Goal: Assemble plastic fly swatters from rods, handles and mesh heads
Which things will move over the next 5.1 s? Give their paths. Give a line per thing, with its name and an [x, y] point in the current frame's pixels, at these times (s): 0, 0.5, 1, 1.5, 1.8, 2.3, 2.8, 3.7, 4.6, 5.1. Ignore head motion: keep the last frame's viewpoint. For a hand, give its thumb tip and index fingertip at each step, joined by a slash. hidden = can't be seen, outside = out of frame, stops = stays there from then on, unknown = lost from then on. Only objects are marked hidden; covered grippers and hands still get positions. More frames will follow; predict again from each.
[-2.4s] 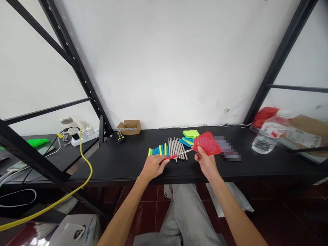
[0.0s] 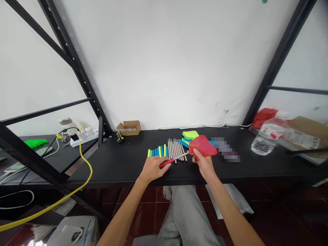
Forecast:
red mesh swatter head: [203, 146] [200, 146] [156, 125] [144, 137] [146, 140] stops
metal rod with red handle: [173, 160] [169, 159] [148, 145] [138, 151] [141, 152] stops
metal rod: [184, 150] [184, 150] [184, 150] [184, 150] [184, 150] [184, 150] [184, 150] [183, 152] [189, 152] [192, 145]
left hand: [170, 164]/[169, 161] [167, 162]/[168, 160] [149, 151]/[148, 147] [138, 157]/[138, 153] [140, 159]/[140, 159] [143, 156]/[142, 154] [157, 153]/[157, 149] [158, 157]/[160, 158] stops
right hand: [194, 149]/[193, 148] [194, 150]/[192, 151] [194, 150]/[191, 151] [194, 151]/[191, 151] [194, 150]/[191, 151] [194, 150]/[190, 151] [194, 150]/[190, 151] [186, 152]/[186, 153] [186, 155]/[189, 156] [188, 141]/[191, 150]

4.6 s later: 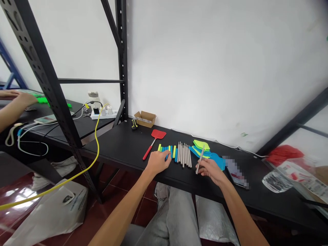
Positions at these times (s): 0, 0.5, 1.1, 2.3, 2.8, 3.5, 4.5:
metal rod: [200, 160] [205, 154] stops
yellow-green plastic handle: [159, 148] [159, 148] [163, 151] [163, 148] [163, 147] [164, 147] [169, 149]
left hand: [169, 155]/[170, 156] [169, 155]/[169, 156] [163, 149]/[164, 148] [161, 149]/[160, 148] [161, 149]/[162, 147] [160, 149]/[163, 146] [166, 149]/[170, 148]
right hand: [196, 161]/[198, 164] [201, 149]/[201, 159] [202, 149]/[202, 158] [203, 148]/[202, 157] [203, 148]/[203, 157] [203, 149]/[202, 157] [201, 150]/[199, 155]

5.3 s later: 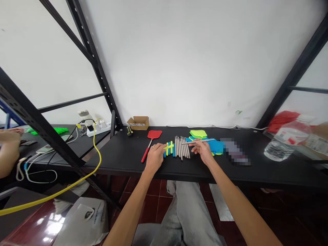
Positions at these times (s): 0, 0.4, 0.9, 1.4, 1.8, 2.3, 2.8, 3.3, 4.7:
yellow-green plastic handle: [168, 147] [170, 145] [174, 145] stops
left hand: [165, 149]/[168, 146] [164, 148]/[171, 143] [169, 147]/[175, 143] [171, 148]/[176, 145] stops

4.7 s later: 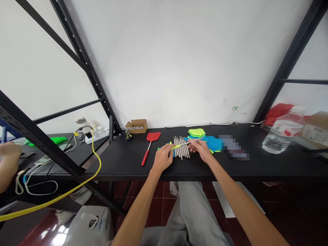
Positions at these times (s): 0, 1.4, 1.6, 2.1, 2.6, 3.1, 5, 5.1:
metal rod: [192, 141] [192, 141] [192, 141] [190, 141] [190, 143] [190, 144] [182, 143] [183, 143]
right hand: [191, 140]/[188, 142] [191, 140]/[191, 146] [191, 140]/[191, 146] [193, 139]/[191, 141] [191, 140]/[192, 145] [191, 140]/[192, 146] [197, 127]/[200, 126] [194, 128]/[201, 124]

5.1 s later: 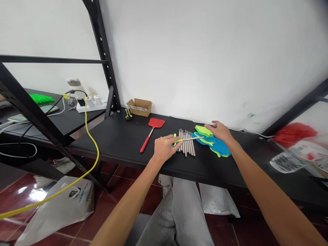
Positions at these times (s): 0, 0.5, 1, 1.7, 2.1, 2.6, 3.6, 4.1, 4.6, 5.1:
metal rod: [193, 139] [193, 139] [193, 140] [193, 139] [193, 137] [190, 139] [195, 142] stops
yellow-green mesh swatter head: [203, 130] [200, 129] [198, 128] [196, 128] [207, 118] [212, 139] [221, 143] [224, 143] [226, 143] [227, 142]
right hand: [206, 125]/[212, 122] [196, 131]/[203, 132] [195, 133]/[199, 132] [199, 131]/[199, 129] [209, 120]/[210, 124] [211, 143]/[212, 141] [221, 144]/[218, 143] stops

